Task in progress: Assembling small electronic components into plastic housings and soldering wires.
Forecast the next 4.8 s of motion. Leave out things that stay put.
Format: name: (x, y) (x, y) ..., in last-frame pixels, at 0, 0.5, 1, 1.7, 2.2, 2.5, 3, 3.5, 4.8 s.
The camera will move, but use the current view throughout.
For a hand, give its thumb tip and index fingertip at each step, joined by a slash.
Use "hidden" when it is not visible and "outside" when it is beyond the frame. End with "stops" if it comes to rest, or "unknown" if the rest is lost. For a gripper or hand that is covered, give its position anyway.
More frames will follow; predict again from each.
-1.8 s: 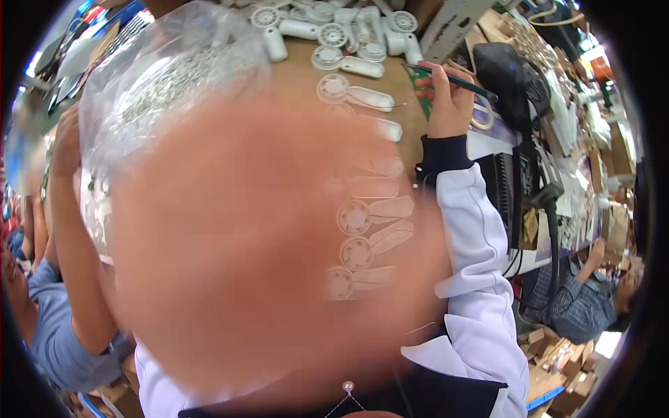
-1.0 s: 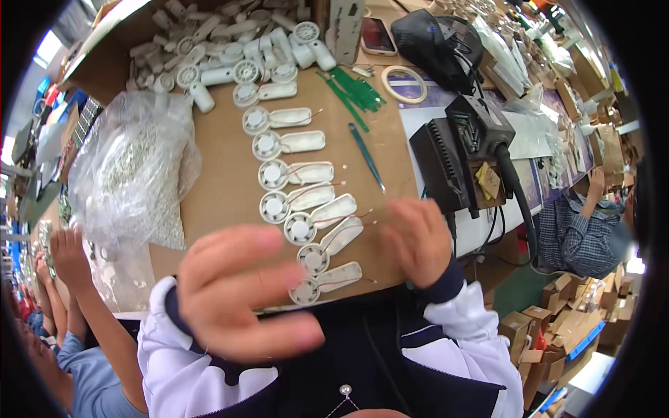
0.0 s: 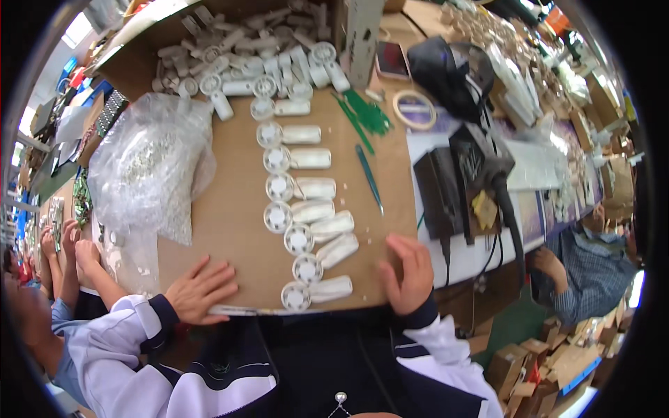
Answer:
soldering iron: (501, 193) (501, 193) (500, 189) (464, 236) (436, 254) (417, 273) (400, 260) (395, 260) (388, 261)
white fan housing with red wire: (314, 293) (314, 293) (314, 293) (331, 289) (341, 290) (346, 284) stops
left hand: (226, 319)/(238, 289) (299, 315)/(297, 276) (310, 312)/(316, 276) (322, 309)/(328, 289) (332, 303)/(339, 289) (338, 301)/(344, 286) (339, 291)/(338, 285) (336, 297)/(342, 282) (336, 288)/(340, 283)
right hand: (380, 266)/(389, 242) (493, 267)/(501, 256) (521, 214)/(527, 190) (503, 246)/(489, 226) (474, 259)/(463, 235) (456, 260)/(440, 250) (432, 246)/(421, 243) (427, 248)/(417, 246) (414, 249)/(409, 247)

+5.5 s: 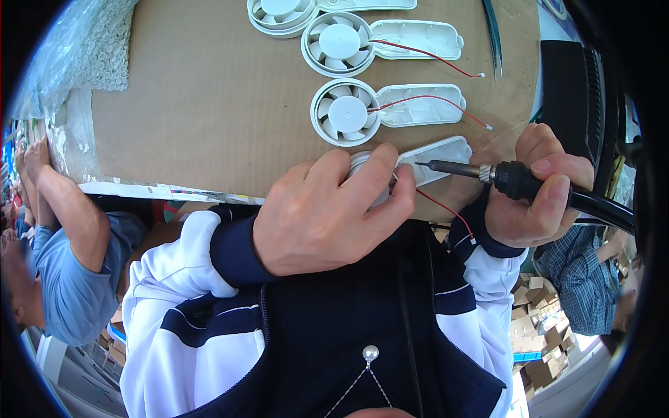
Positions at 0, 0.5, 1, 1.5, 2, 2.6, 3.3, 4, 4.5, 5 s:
soldering iron: (506, 177) (505, 175) (507, 175) (511, 179) (563, 186) (537, 157) (515, 144) hidden hidden (504, 140)
white fan housing with red wire: (382, 109) (382, 109) (382, 109) (382, 109) (382, 109) (385, 113) (388, 121) (390, 122) (390, 121) hidden
right hand: (545, 177)/(540, 167) (545, 177)/(537, 166) (552, 175)/(539, 165) (555, 182)/(546, 170) (601, 198)/(587, 184) (589, 173)/(569, 149) (561, 156)/(554, 136) unknown

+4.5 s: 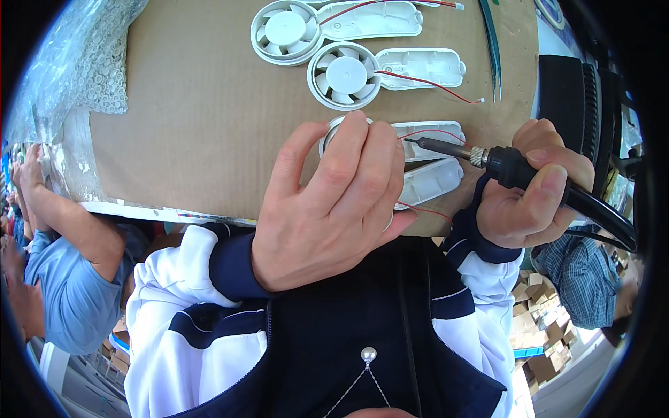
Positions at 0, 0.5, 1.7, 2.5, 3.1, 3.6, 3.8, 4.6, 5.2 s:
soldering iron: hidden (499, 165) (561, 152) (553, 160) (554, 176) (544, 185) (538, 185) (526, 183) (518, 175)
white fan housing with red wire: (402, 191) (402, 191) (396, 234) hidden hidden hidden hidden hidden hidden
white fan housing with red wire: (391, 143) hidden (355, 166) hidden hidden hidden hidden hidden hidden
white fan housing with red wire: (382, 72) (382, 72) (382, 72) (382, 72) (394, 146) (393, 144) (400, 150) (416, 159) (411, 157)
white fan housing with red wire: (326, 26) (326, 26) (326, 26) (326, 26) (346, 83) (329, 35) stops

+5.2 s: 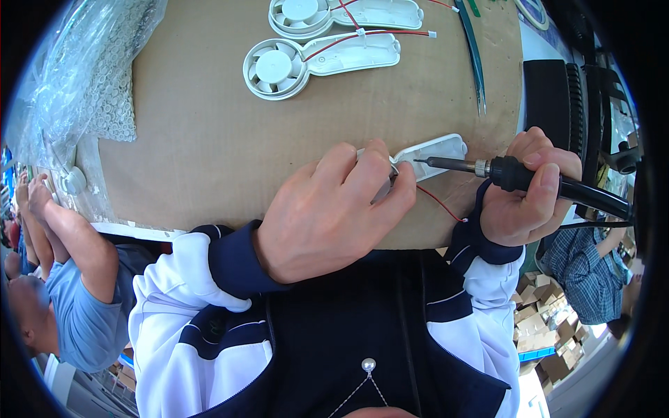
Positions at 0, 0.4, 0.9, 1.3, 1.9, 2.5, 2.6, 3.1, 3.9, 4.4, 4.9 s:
soldering iron: (502, 171) (501, 170) (514, 178) (572, 167) (565, 154) (588, 159) (575, 150) (510, 124) (493, 117) stops
white fan housing with red wire: (397, 167) (396, 166) (396, 165) (277, 115) hidden hidden hidden hidden hidden hidden hidden
white fan housing with red wire: (311, 62) (311, 62) (311, 62) (311, 62) (311, 62) (367, 108) (371, 103) (373, 109) stops
left hand: (373, 181)/(396, 165) (373, 181)/(396, 165) (372, 180)/(396, 164) (263, 143)/(246, 116) (87, 145)/(59, 158) (322, 135)/(375, 98) (328, 135)/(379, 97) (337, 126)/(366, 102) (332, 129)/(365, 106) stops
right hand: (543, 168)/(528, 157) (543, 167)/(528, 156) (561, 188)/(537, 168) (591, 216)/(574, 160) (592, 219)/(573, 158) (623, 214)/(609, 159) (615, 208)/(602, 161) (556, 133)/(538, 112) (535, 118)/(524, 103) (532, 115)/(521, 100) (540, 113)/(519, 100)

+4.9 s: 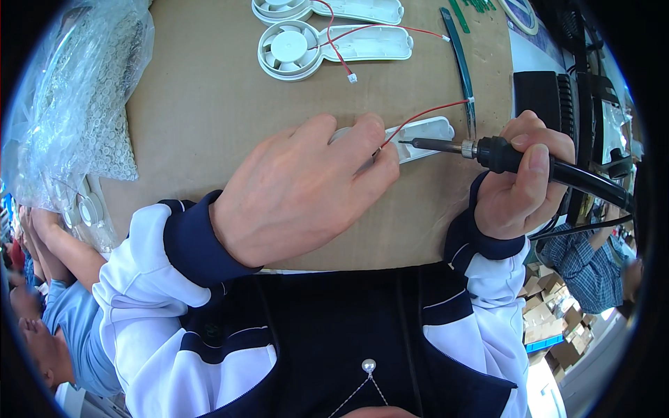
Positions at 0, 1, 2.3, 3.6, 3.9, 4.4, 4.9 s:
soldering iron: (490, 153) (583, 150) (486, 112) (484, 109) (525, 121) (568, 125) (532, 106)
white fan housing with red wire: (386, 146) (378, 181) stops
white fan housing with red wire: (325, 47) (326, 54) (369, 111) (369, 109) (368, 109) (385, 185) (385, 185)
white fan housing with red wire: (316, 3) (316, 3) (316, 3) (316, 3) (316, 3) (324, 3) (374, 84)
left hand: (350, 166)/(379, 146) (307, 84)/(297, 41) (341, 140)/(374, 110) (342, 133)/(374, 110) (341, 142)/(374, 114) (287, 16)/outside (342, 105)/(374, 75)
right hand: (536, 151)/(517, 137) (625, 180)/(612, 142) (534, 106)/(512, 92) (528, 100)/(507, 87) (576, 125)/(554, 104) (613, 167)/(591, 126) (581, 115)/(560, 89)

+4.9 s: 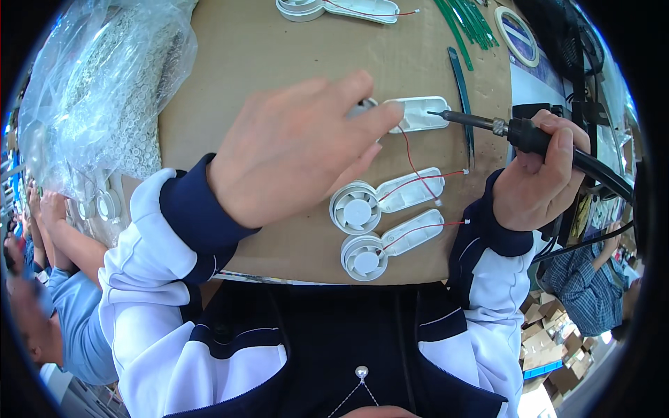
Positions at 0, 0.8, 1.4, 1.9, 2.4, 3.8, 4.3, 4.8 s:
soldering iron: (520, 133) (485, 126) (486, 128) (489, 133) (488, 131) (533, 126) (490, 113) (482, 110)
white fan housing with red wire: (380, 116) (382, 123) (385, 125) (387, 127) hidden (392, 159) stops
white fan housing with red wire: (328, 3) (328, 3) (328, 3) (328, 3) (328, 3) (372, 98) (381, 104) (382, 103)
left hand: (352, 133)/(382, 108) (349, 140)/(380, 123) unknown
right hand: (565, 136)/(546, 115) (525, 122)/(505, 109) (526, 124)/(505, 110) (528, 127)/(508, 114) (528, 125)/(507, 112) (583, 141)/(565, 117) (528, 107)/(510, 96) (520, 104)/(504, 93)

